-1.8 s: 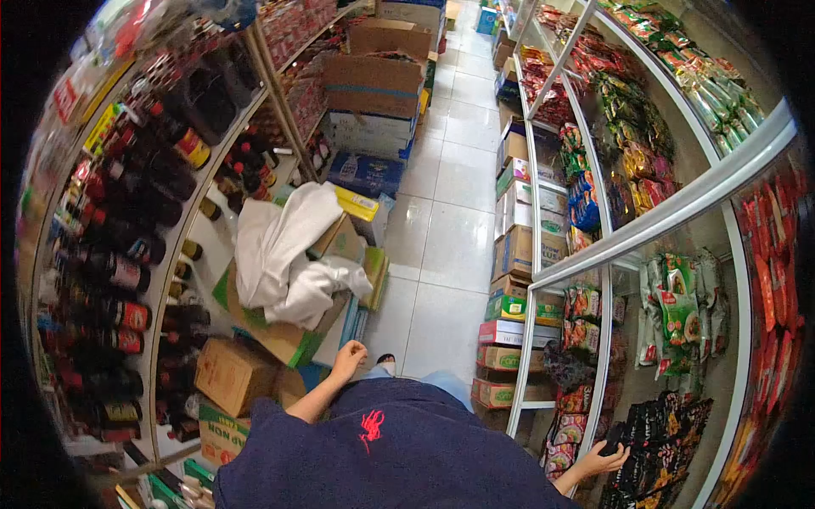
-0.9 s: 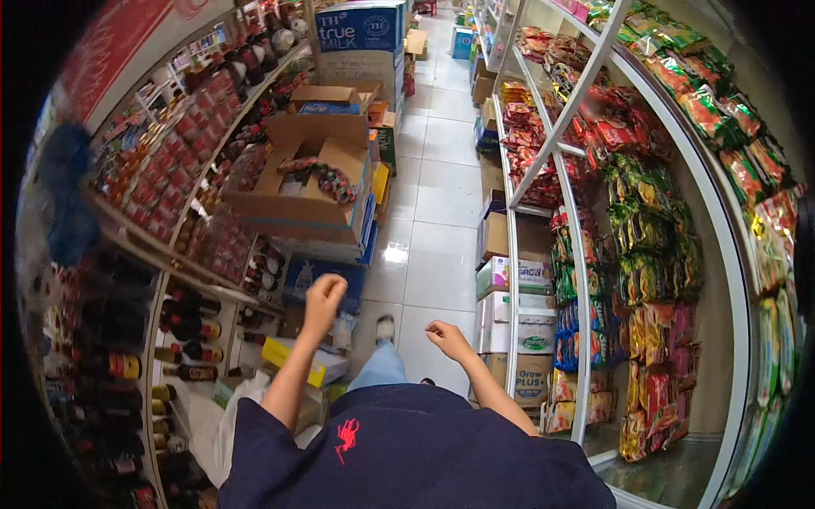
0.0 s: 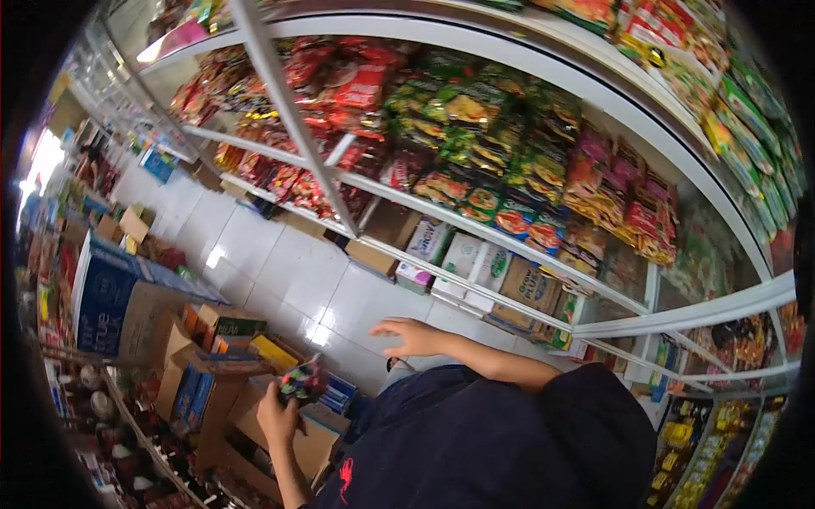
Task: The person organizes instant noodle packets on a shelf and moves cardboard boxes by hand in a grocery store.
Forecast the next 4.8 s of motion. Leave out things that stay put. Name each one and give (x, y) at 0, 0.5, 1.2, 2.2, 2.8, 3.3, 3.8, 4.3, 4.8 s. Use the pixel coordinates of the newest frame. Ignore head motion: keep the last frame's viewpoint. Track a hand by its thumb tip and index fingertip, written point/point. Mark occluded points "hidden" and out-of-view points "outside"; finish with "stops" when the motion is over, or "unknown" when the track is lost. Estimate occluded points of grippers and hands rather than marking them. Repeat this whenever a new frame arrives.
multicolored checkered cloth: (301, 380) (614, 263) (634, 270) (596, 256) (562, 243) (625, 260) (590, 254) (561, 248) (591, 262)
left hand: (290, 401)/(280, 388) (540, 251)/(537, 216) (511, 218)/(502, 192) unknown
right hand: (386, 354)/(371, 333) (609, 272)/(633, 251) (630, 283)/(635, 269) (591, 262)/(602, 258) (553, 251)/(571, 236) (660, 251)/(653, 251) (598, 250)/(623, 253) (575, 245)/(589, 237) (608, 263)/(620, 254)

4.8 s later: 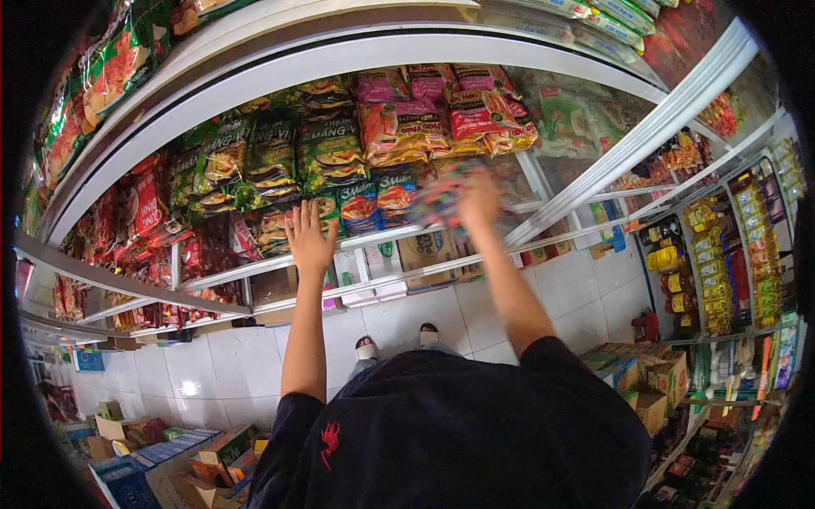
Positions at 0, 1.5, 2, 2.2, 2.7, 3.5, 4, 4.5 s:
multicolored checkered cloth: (448, 199) (457, 200) (329, 213) (312, 238) (216, 259) (311, 237) (234, 258) (213, 264)
left hand: (335, 220)/(313, 201) (334, 222)/(311, 203) (299, 236)/(280, 212) (311, 239)/(291, 220) (221, 259)/(208, 250) (317, 247)/(301, 229) (239, 260)/(229, 242) (213, 263)/(208, 253)
right hand: (465, 188)/(473, 171) (458, 195)/(457, 175) (319, 230)/(312, 208) (330, 216)/(326, 206) (390, 193)/(393, 179) stops

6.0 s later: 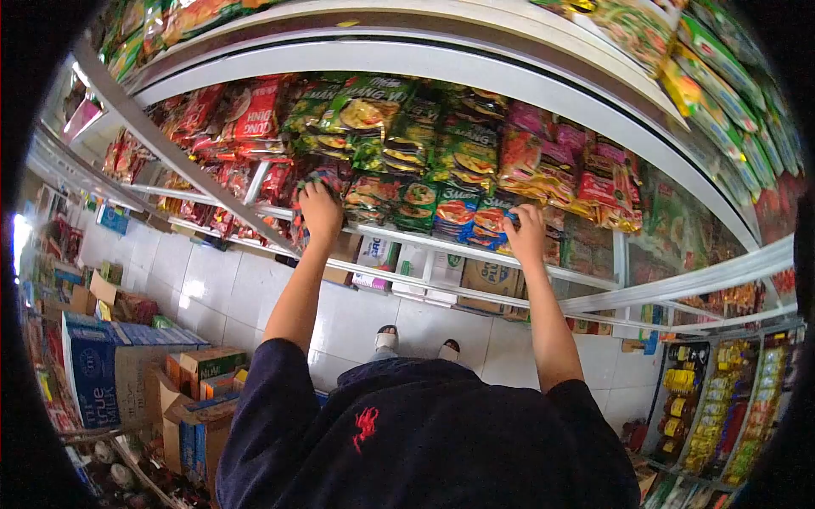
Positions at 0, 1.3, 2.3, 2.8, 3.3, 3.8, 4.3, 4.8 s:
multicolored checkered cloth: (320, 201) (575, 250) (575, 250) (575, 250) (567, 241) (593, 252) (566, 248) (545, 251)
left hand: (330, 197)/(321, 189) (402, 387)/(406, 383) (504, 432)/(504, 432) (575, 503)/(590, 500) outside/(602, 508) (388, 242)/(390, 227) (411, 219)/(401, 210) (407, 216)/(406, 197)
right hand: (507, 220)/(514, 210) (510, 381)/(510, 381) (499, 421)/(495, 420) (532, 387)/(528, 384) (563, 245)/(579, 239) (591, 259)/(602, 249) (569, 252)/(574, 246) (544, 253)/(553, 249)

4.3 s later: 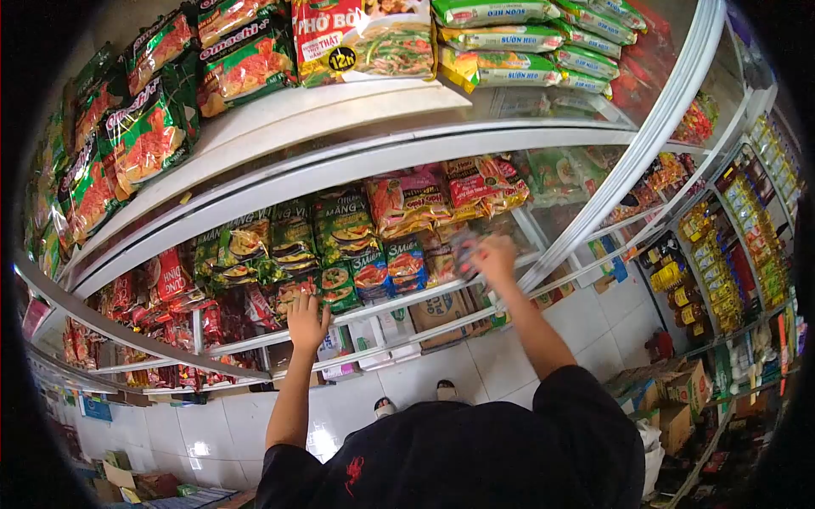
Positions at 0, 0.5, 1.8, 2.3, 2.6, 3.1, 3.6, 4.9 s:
multicolored checkered cloth: (470, 253) (451, 267) (455, 322) (489, 279) (479, 280) (481, 278) (500, 240) (443, 262)
left hand: (327, 305)/(316, 302) (323, 304)/(315, 289) (326, 293)/(313, 282) stops
right hand: (475, 255)/(477, 247) (451, 269)/(458, 261) (458, 312)/(450, 308) (508, 261)/(492, 256) (493, 268)/(480, 260) (493, 268)/(478, 263) (513, 238)/(497, 232) (450, 259)/(433, 256)

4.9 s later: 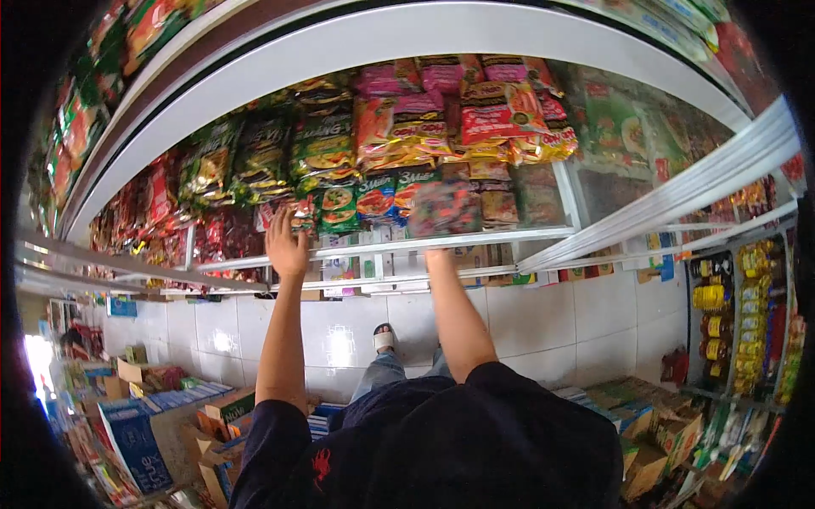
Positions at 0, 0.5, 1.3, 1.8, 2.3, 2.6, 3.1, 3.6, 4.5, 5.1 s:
multicolored checkered cloth: (446, 209) (364, 305) (268, 236) (222, 242) (213, 242) (276, 233) (250, 231) (234, 240) (224, 243) (381, 214)
left hand: (300, 230)/(290, 210) (326, 298)/(346, 292) (249, 251)/(258, 235) (211, 257)/(214, 241) (202, 256)/(207, 239) (250, 235)/(265, 217) (232, 235)/(244, 215) (222, 248)/(228, 227) (217, 252)/(222, 234) (361, 216)/(382, 202)
right hand: (457, 206)/(437, 198) (363, 288)/(353, 284) (395, 209)/(400, 194) (404, 206)/(409, 194) (403, 204)/(406, 193) (405, 206)/(408, 195) (405, 204)/(408, 192) (407, 204)/(408, 188) (403, 205)/(403, 175) (401, 204)/(404, 175)

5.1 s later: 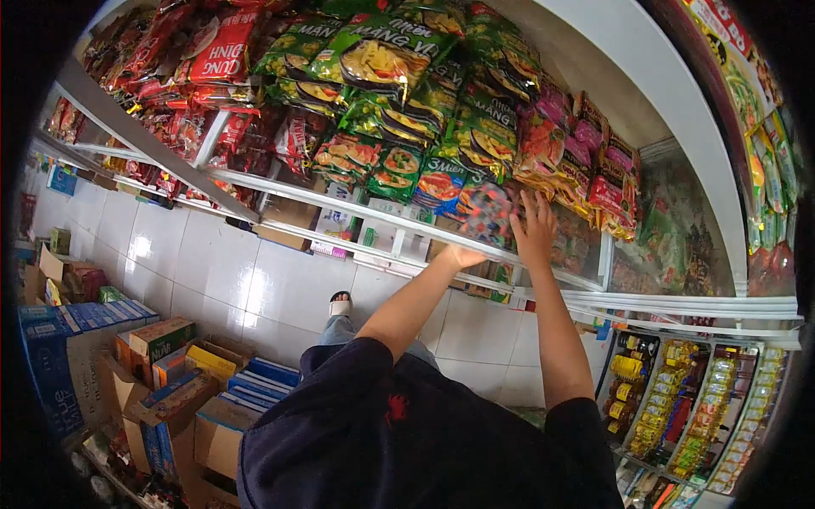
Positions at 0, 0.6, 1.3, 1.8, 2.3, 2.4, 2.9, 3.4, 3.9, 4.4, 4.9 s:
multicolored checkered cloth: (489, 215) (249, 148) (511, 220) (423, 285) (240, 172) (217, 180) (209, 147) (354, 182) (401, 184) (591, 262) (571, 250)
left hand: (468, 207)/(494, 204) (237, 158)/(249, 136) (511, 216)/(524, 214) (421, 280)/(423, 269) (260, 157)/(241, 161) (259, 153)/(242, 148) (239, 130)/(225, 124) (392, 161)/(383, 139) (338, 193)/(333, 165) (399, 241)/(407, 208) (400, 284)/(382, 256)
right hand: (512, 216)/(524, 193) (512, 214)/(523, 191) (512, 216)/(526, 193) (512, 217)/(526, 194) (513, 216)/(527, 193) (513, 215)/(527, 193) (512, 216)/(525, 195) (432, 230)/(438, 202) (399, 203)/(412, 192) (583, 266)/(596, 266) (567, 260)/(577, 251)

